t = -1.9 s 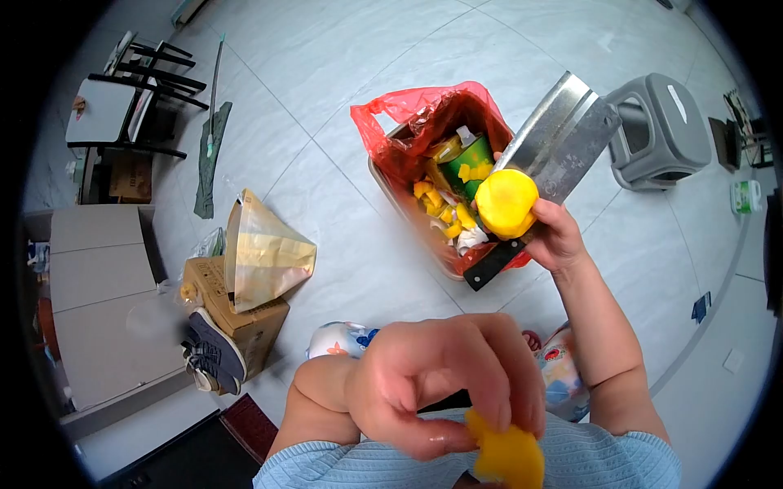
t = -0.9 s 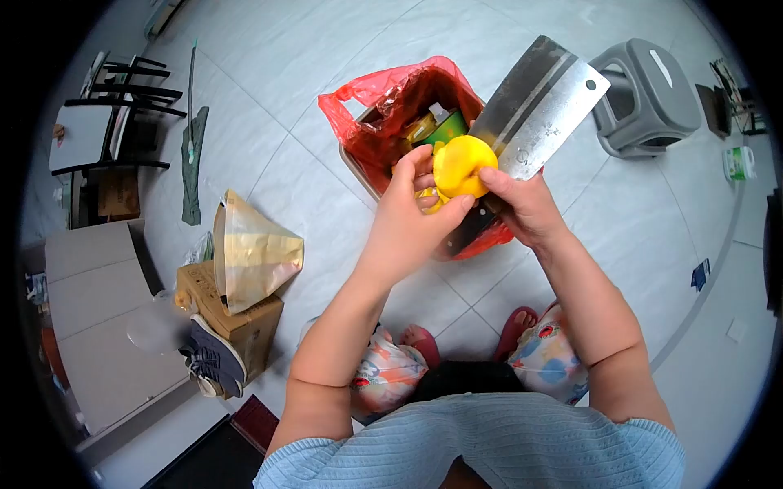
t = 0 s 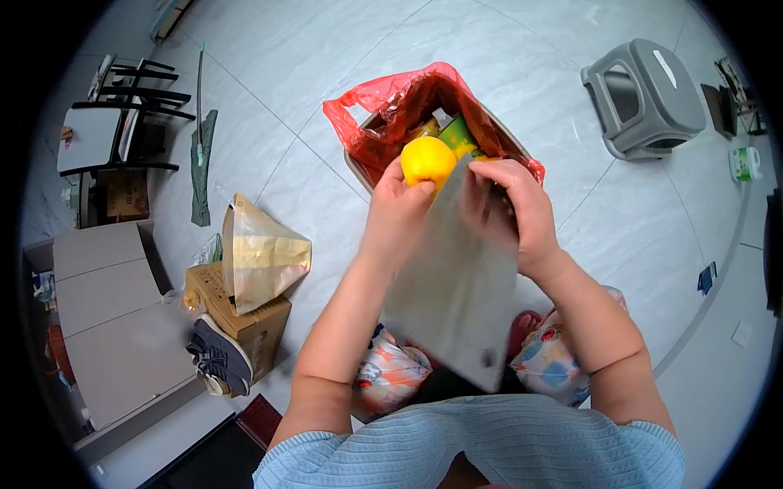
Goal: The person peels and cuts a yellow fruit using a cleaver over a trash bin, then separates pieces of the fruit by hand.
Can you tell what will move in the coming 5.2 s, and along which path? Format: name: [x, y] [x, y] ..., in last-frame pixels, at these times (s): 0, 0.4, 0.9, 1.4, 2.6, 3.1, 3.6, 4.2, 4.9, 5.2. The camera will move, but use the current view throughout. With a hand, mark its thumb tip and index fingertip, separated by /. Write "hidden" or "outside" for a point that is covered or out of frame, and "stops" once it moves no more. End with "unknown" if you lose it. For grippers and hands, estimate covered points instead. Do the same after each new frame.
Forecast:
steel cleaver with black handle: [455, 275] [426, 264] [429, 257] [434, 242] [450, 252] [454, 255] [460, 237] [435, 277] [438, 267] [435, 267]
yellow fruit: [428, 163] [430, 166] [430, 168] [424, 170] [428, 190] [431, 192] [430, 184] [430, 176] [434, 188] [429, 186]
left hand: [433, 181]/[428, 150] [448, 182]/[414, 142] [445, 184]/[419, 145] [440, 190]/[413, 140] [439, 215]/[439, 168] [436, 217]/[442, 171] [439, 226]/[452, 168] [437, 203]/[419, 146] [448, 221]/[432, 158] [445, 216]/[428, 158]
right hand: [470, 212]/[477, 163] [461, 224]/[464, 183] [471, 215]/[470, 176] [483, 197]/[482, 165] [483, 205]/[489, 170] [483, 211]/[483, 177] [494, 196]/[493, 166] [469, 227]/[465, 199] [477, 216]/[472, 189] [473, 217]/[469, 188]

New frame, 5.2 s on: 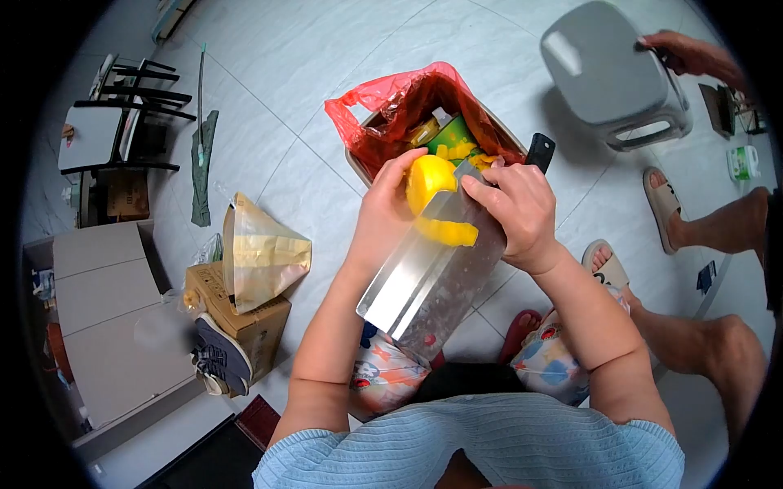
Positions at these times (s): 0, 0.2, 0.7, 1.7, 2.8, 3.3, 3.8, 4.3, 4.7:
steel cleaver with black handle: [436, 259] [436, 249] [446, 236] [453, 226] [460, 261] [445, 264] [443, 255] [431, 236] [429, 237]
left hand: [445, 209]/[428, 154] [440, 205]/[426, 154] [437, 198]/[427, 151] [446, 225]/[446, 168] [419, 195]/[415, 151] [417, 186]/[423, 154] [425, 189]/[430, 156] [432, 193]/[423, 160] [434, 192]/[424, 163]
right hand: [473, 210]/[468, 181] [481, 199]/[479, 173] [487, 191]/[494, 160] [496, 188]/[501, 158] [482, 215]/[484, 194] [472, 217]/[478, 195] [479, 212]/[483, 190] [480, 209]/[484, 187] [483, 202]/[486, 196]

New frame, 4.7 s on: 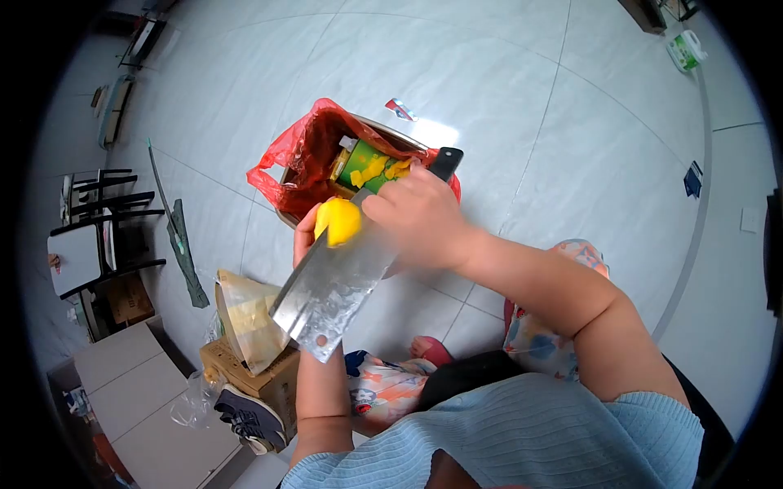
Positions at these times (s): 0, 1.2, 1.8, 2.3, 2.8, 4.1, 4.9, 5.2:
steel cleaver with black handle: [339, 271] [339, 273] [381, 104] [382, 116] [363, 131] [370, 114] [372, 116] [362, 121]
yellow fruit: [338, 220] [340, 219] [307, 203] [346, 201] [345, 216] [359, 211] [347, 207] [341, 211]
yellow fruit slice: hidden hidden hidden hidden [320, 216] [265, 363] hidden hidden
left hand: [334, 228]/[327, 203] [350, 228]/[323, 195] [299, 218]/[299, 186] [346, 225]/[322, 195] [320, 234]/[306, 203] [250, 361]/[253, 332] [349, 236]/[310, 203] [351, 233]/[325, 200]
right hand: [380, 220]/[378, 214] [373, 230]/[342, 197] [347, 207]/[354, 185] [352, 219]/[350, 187] [359, 231]/[347, 192] [371, 214]/[351, 176] [356, 208]/[348, 176] [346, 217]/[340, 193]

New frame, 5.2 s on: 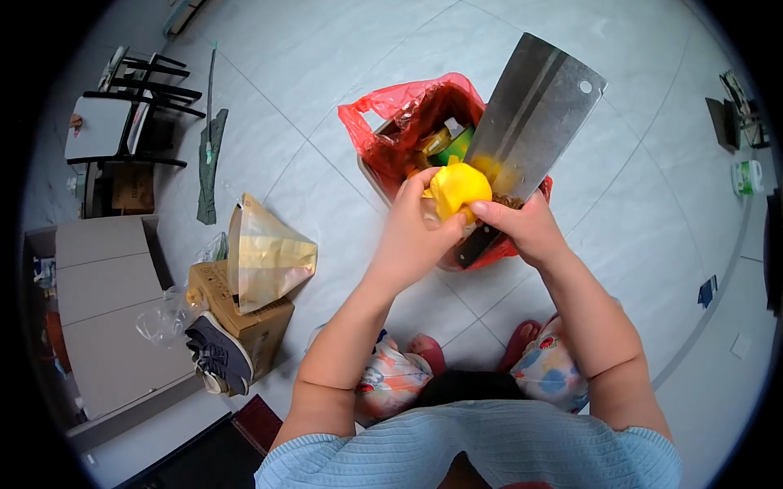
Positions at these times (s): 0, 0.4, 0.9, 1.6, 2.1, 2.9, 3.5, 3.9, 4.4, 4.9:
steel cleaver with black handle: [530, 122] [551, 112] [414, 261] [417, 273] [422, 262] [441, 250] [441, 256] [436, 273] [438, 268] [442, 266]
yellow fruit: [460, 191] [434, 182] [431, 173] [439, 179] [439, 181] [448, 186] [444, 185] [438, 188] stops
left hand: [455, 215]/[438, 171] [424, 191]/[441, 165] [453, 201]/[455, 176] [455, 193]/[441, 165] [436, 188]/[441, 165] [455, 202]/[443, 170] [452, 204]/[432, 163] [450, 208]/[427, 156] [451, 217]/[425, 162] [448, 217]/[439, 174]
right hand: [477, 200]/[470, 173] [516, 164]/[488, 155] [489, 224]/[495, 187] [487, 242]/[472, 212] [487, 230]/[482, 199] [497, 218]/[500, 188] [499, 218]/[497, 193] [486, 232]/[491, 198] stops

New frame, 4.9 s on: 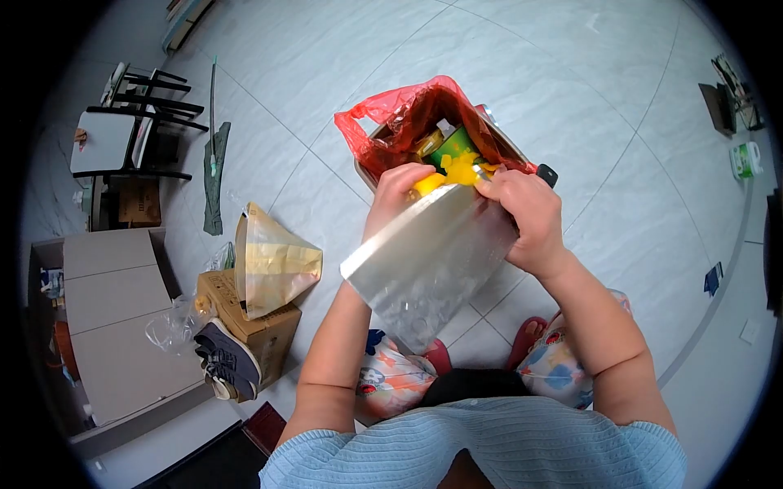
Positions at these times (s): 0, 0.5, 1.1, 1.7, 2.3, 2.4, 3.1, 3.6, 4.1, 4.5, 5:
steel cleaver with black handle: [433, 257] [431, 265] [437, 250] [444, 249] [424, 287] [420, 283] [410, 273] [419, 253] [424, 258] [430, 281] [429, 283]
yellow fruit: [428, 185] [427, 187] [426, 185] [419, 182] [412, 182] [414, 184] [415, 188] [415, 188] [423, 189] stops
left hand: [439, 212]/[427, 170] [442, 213]/[422, 169] [434, 209]/[425, 170] [432, 201]/[409, 155] [419, 191]/[422, 157] [411, 195]/[431, 166] [426, 194]/[430, 175] [434, 198]/[433, 182] [432, 200]/[427, 177] [449, 206]/[424, 166] [448, 204]/[420, 160]
right hand: [475, 219]/[482, 189] [482, 217]/[476, 193] [479, 211]/[484, 181] [487, 206]/[486, 179] [467, 240]/[457, 214] [467, 238]/[457, 212] [466, 230]/[452, 205] [477, 214]/[470, 186] [476, 216]/[477, 188] [478, 230]/[471, 203] [473, 232]/[477, 201]

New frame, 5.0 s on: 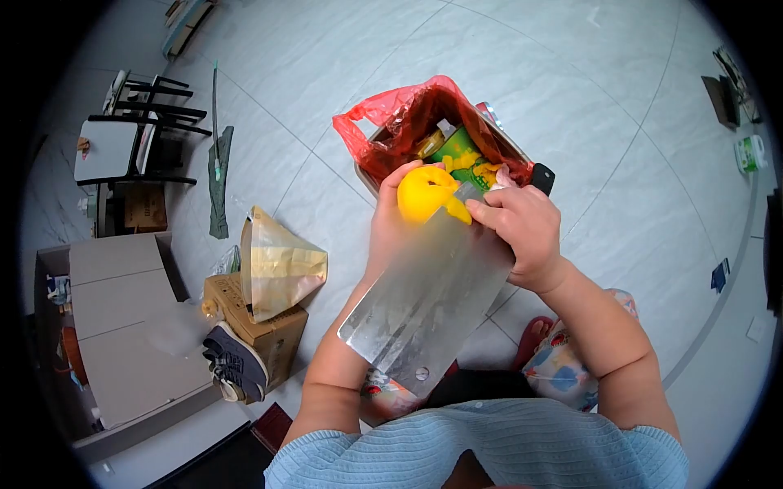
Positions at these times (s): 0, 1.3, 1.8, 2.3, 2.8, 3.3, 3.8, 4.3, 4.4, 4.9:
steel cleaver with black handle: [428, 289] [440, 278] [459, 244] [444, 271] [434, 263] [430, 264] [437, 232] [436, 232] [436, 230] [434, 247]
yellow fruit: [427, 194] [408, 187] [373, 195] [399, 177] [414, 177] [430, 183] [431, 183] [440, 184] [439, 184] [448, 192]
left hand: [446, 207]/[417, 163] [430, 206]/[401, 155] [346, 218]/[396, 168] [399, 186]/[404, 155] [414, 198]/[402, 153] [427, 204]/[426, 168] [432, 194]/[423, 161] [439, 196]/[425, 159] [436, 193]/[426, 159] [449, 204]/[441, 168]
right hand: [472, 236]/[475, 204] [475, 231]/[471, 203] [493, 214]/[490, 196] [475, 227]/[471, 204] [470, 226]/[470, 194] [464, 226]/[469, 197] [486, 203]/[484, 183] [489, 203]/[485, 180] [490, 200]/[487, 178] [483, 208]/[475, 190]

